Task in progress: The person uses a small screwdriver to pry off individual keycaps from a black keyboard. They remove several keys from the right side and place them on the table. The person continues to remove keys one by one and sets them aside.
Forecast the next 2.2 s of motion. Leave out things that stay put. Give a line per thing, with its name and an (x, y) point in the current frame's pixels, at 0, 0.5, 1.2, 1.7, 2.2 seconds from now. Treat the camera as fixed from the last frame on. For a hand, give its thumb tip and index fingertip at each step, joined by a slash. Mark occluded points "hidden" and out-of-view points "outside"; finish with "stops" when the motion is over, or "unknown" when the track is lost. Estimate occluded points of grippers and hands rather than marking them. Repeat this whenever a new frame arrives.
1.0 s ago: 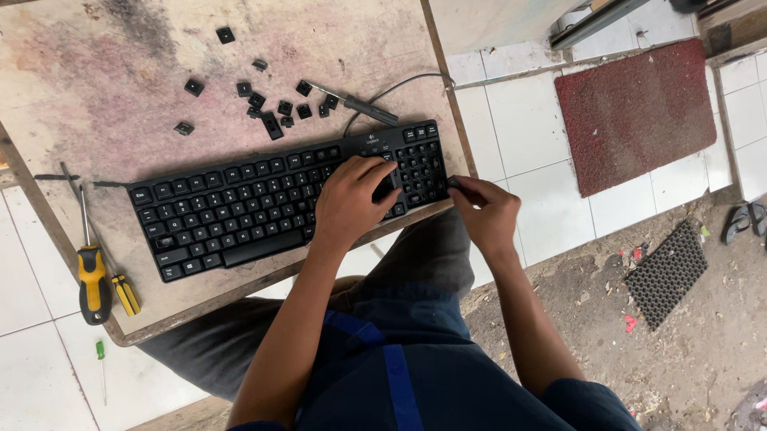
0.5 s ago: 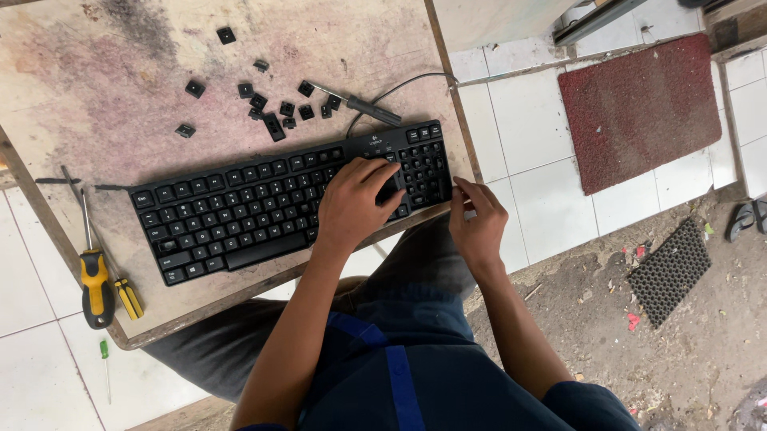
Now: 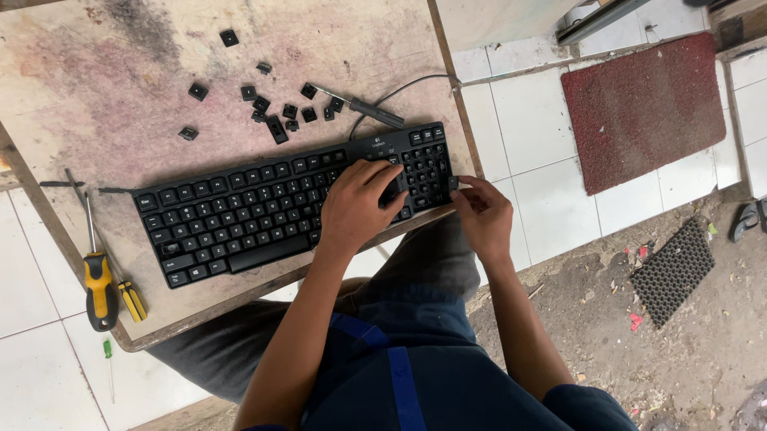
left hand: (405, 189)/(403, 165) (392, 184)/(402, 173) (451, 176)/(453, 173) (391, 131)/(396, 124) (382, 137)/(387, 130)
right hand: (455, 195)/(460, 180) (472, 192)/(463, 178) (443, 205)/(457, 186) (457, 199)/(463, 186) (449, 197)/(454, 187)

